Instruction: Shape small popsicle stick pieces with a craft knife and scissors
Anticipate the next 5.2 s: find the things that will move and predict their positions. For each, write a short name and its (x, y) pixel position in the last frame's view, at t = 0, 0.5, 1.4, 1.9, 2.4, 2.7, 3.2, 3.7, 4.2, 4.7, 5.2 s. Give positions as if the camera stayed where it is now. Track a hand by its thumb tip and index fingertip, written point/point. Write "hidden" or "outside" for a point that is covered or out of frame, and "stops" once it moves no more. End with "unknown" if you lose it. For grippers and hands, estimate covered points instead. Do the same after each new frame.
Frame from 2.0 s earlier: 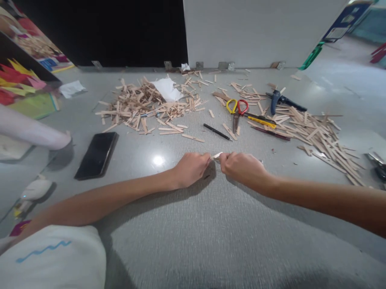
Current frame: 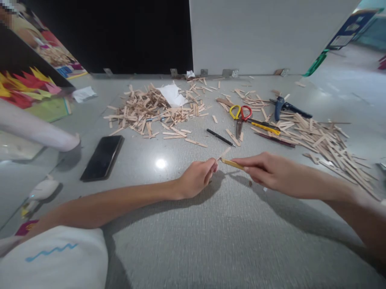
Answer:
yellow metal craft knife: (234, 165) (231, 166) (232, 175) (231, 177) (237, 160) (229, 165) (223, 169) (223, 171) (226, 167) (227, 168) (222, 170)
wooden popsicle stick: (221, 157) (220, 158) (212, 148) (208, 145) (221, 153) (218, 154) (218, 159) stops
left hand: (214, 166)/(212, 174) (216, 165)/(211, 174) (214, 152)/(210, 169) (212, 150)/(208, 167) (216, 159)/(212, 173) (214, 161)/(210, 173) (212, 165)/(210, 175) stops
right hand: (239, 171)/(221, 169) (235, 173)/(221, 172) (224, 169)/(210, 172) (227, 169)/(225, 187) (243, 165)/(250, 174) (223, 171)/(238, 183) (221, 173)/(234, 184) (216, 172)/(229, 185) (218, 178)/(235, 185) (216, 182)/(234, 187) (213, 173)/(226, 183)

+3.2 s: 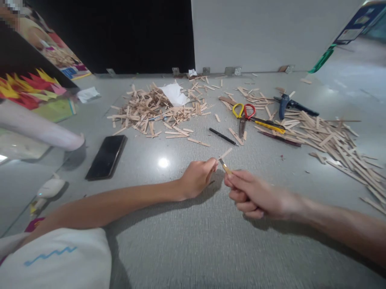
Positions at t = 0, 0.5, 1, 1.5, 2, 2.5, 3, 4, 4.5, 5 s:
yellow metal craft knife: (226, 169) (226, 171) (229, 167) (230, 167) (225, 170) (226, 170) (236, 152) (235, 150) (234, 164) (231, 165)
wooden popsicle stick: (221, 158) (221, 158) (222, 158) (224, 159) (223, 159) (224, 160) (222, 148) (223, 147) (226, 157) (226, 159)
left hand: (214, 165)/(213, 175) (211, 167)/(212, 175) (215, 166)/(213, 175) (214, 167)/(213, 175) (214, 166)/(213, 174) (215, 169)/(213, 176) (215, 150)/(220, 158) (220, 153)/(217, 156) (218, 164)/(216, 174) (218, 167)/(214, 175)
right hand: (224, 173)/(237, 184) (219, 172)/(233, 185) (221, 178)/(238, 185) (219, 182)/(238, 187) (216, 173)/(229, 183) (211, 179)/(223, 186) (239, 162)/(238, 169) (238, 159)/(243, 169) (229, 172)/(243, 181) (221, 177)/(235, 185)

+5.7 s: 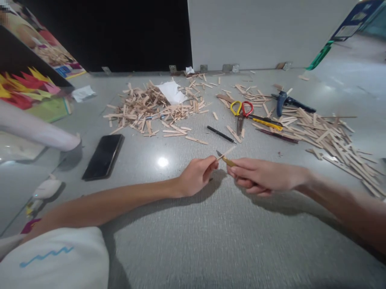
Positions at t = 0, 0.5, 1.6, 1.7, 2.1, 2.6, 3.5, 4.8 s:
yellow metal craft knife: (229, 161) (226, 159) (229, 161) (231, 161) (231, 152) (228, 159) (222, 165) (230, 163)
wooden popsicle stick: (223, 155) (220, 152) (218, 149) (218, 149) (218, 146) (214, 146) (217, 149) (218, 159)
left hand: (216, 164)/(211, 173) (217, 159)/(213, 170) (217, 157)/(214, 167) (216, 156)/(215, 166) (212, 152)/(216, 161) (220, 155)/(216, 164) (215, 158)/(209, 169) (231, 170)/(224, 154)
right hand: (219, 173)/(233, 180) (217, 170)/(227, 174) (219, 173)/(221, 170) (225, 173)/(224, 164) (247, 164)/(245, 169) (230, 164)/(232, 173) (217, 173)/(227, 183) (231, 166)/(239, 177)

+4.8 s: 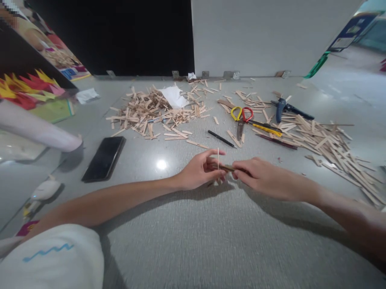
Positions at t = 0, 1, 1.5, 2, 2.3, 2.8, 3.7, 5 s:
yellow metal craft knife: (230, 168) (232, 173) (258, 143) (241, 156) (241, 156) (241, 161) (235, 168) (236, 168)
wooden popsicle stick: (218, 163) (220, 170) (218, 166) (226, 171) (221, 173) (220, 176) (217, 182) (213, 153)
left hand: (231, 174)/(224, 158) (233, 181)/(220, 168) (232, 174)/(225, 166) (234, 175)/(227, 174) (229, 170)/(225, 174) (230, 173)/(221, 180) (228, 184)/(219, 184) (222, 163)/(219, 153)
right hand: (231, 171)/(238, 182) (230, 174)/(250, 185) (262, 148)/(274, 160) (232, 161)/(235, 167) (232, 162)/(238, 169) (233, 166)/(239, 174) (232, 173)/(233, 176) (236, 174)/(226, 179)

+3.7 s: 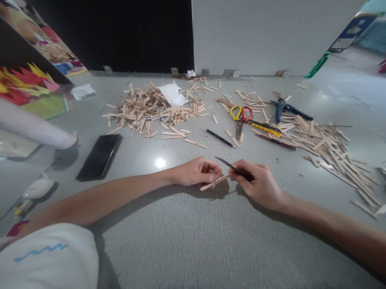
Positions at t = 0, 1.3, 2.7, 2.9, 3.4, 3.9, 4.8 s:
yellow metal craft knife: (233, 168) (234, 168) (232, 169) (231, 171) (232, 171) (233, 172) (227, 173)
wooden popsicle stick: (215, 182) (211, 153) (210, 153) (210, 154) (215, 160) (218, 162) (217, 165)
left hand: (226, 184)/(217, 184) (221, 163)/(217, 153) (219, 163)/(216, 151) (216, 164)/(216, 151) (215, 171)/(221, 151) (217, 173)/(222, 155) (217, 173)/(222, 156)
right hand: (230, 173)/(231, 177) (234, 174)/(223, 179) (233, 176)/(223, 177) (233, 179)/(221, 171) (236, 178)/(232, 194) (235, 180)/(238, 196) (228, 181)/(229, 197)

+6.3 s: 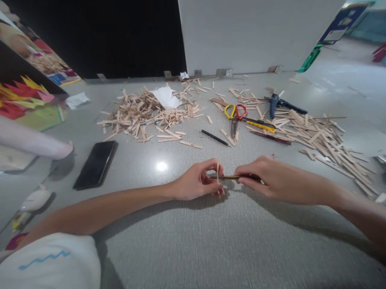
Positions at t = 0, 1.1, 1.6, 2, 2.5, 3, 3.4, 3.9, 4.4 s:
yellow metal craft knife: (232, 177) (232, 180) (259, 161) (235, 151) (236, 156) (235, 158) (233, 156) (233, 160) (232, 160)
wooden popsicle stick: (218, 174) (219, 177) (211, 170) (214, 171) (220, 168) (219, 166) (220, 168) stops
left hand: (230, 187)/(220, 179) (224, 190)/(221, 182) (222, 178)/(216, 167) (225, 179)/(221, 171) (218, 173)/(219, 171) (217, 169)/(214, 170) (218, 169)/(214, 173) (214, 168)/(215, 173) (210, 171)/(211, 176)
right hand: (237, 180)/(242, 191) (235, 182)/(251, 192) (259, 166)/(281, 179) (224, 156)/(229, 163) (224, 158)/(229, 164) (222, 159)/(227, 165) (222, 162)/(227, 168) stops

